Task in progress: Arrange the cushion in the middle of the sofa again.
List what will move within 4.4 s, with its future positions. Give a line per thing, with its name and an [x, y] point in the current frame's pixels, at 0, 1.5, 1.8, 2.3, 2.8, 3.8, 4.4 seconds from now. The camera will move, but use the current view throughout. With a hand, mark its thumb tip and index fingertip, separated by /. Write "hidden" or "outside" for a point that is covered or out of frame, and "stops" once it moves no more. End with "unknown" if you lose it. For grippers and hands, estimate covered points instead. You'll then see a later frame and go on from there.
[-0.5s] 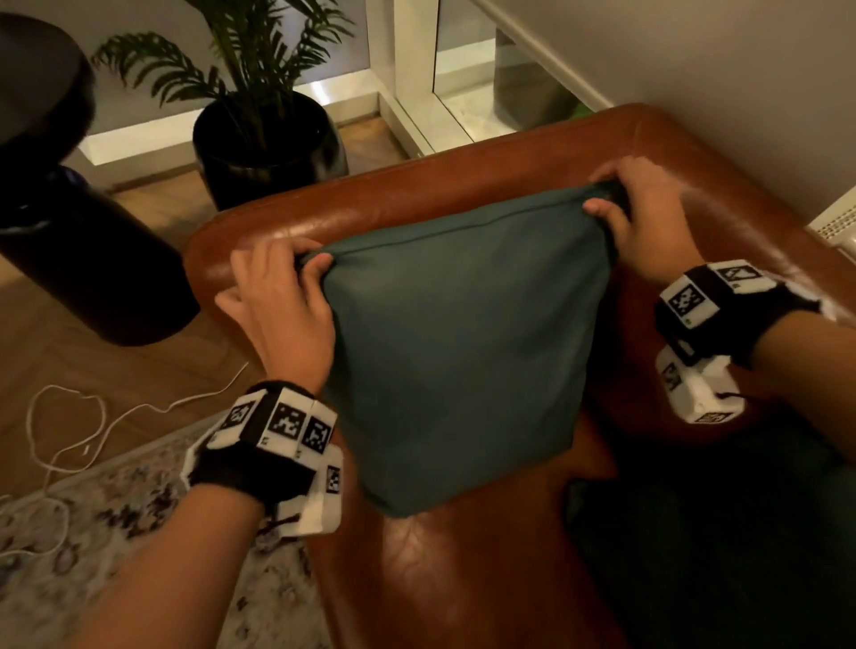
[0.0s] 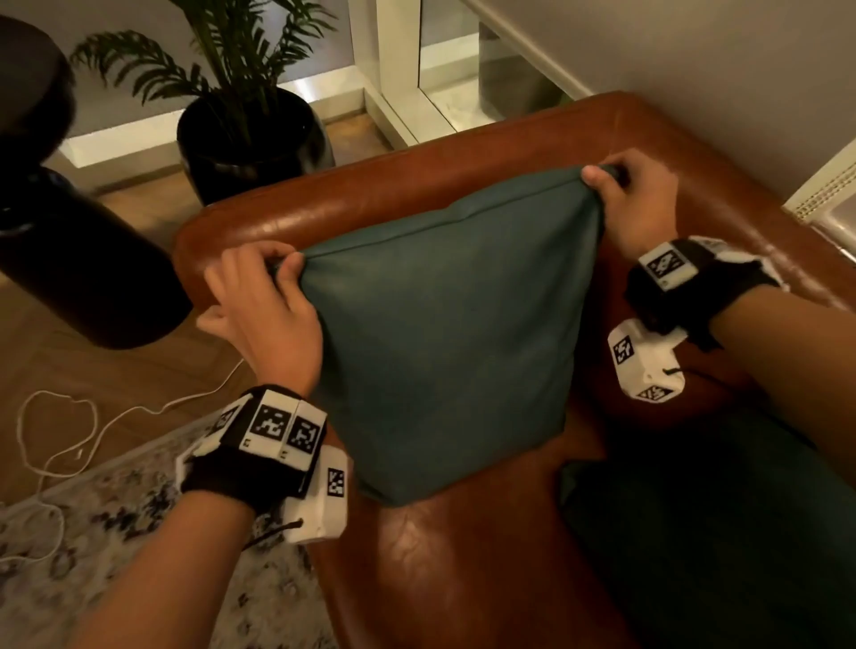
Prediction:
teal square cushion: [445, 328] [435, 321] [439, 341] [438, 352] [449, 346] [442, 329] [437, 342]
left hand: [282, 255]/[286, 253] [444, 323]/[418, 266] [353, 270]/[344, 237] [314, 263]/[323, 263] [346, 267]/[332, 236] [396, 321]/[380, 265] [314, 248]/[319, 255]
right hand: [593, 163]/[598, 168] [472, 302]/[481, 249] [523, 241]/[518, 196] [489, 224]/[495, 218] [518, 207]/[522, 202] [535, 257]/[541, 212] [485, 195]/[499, 199]

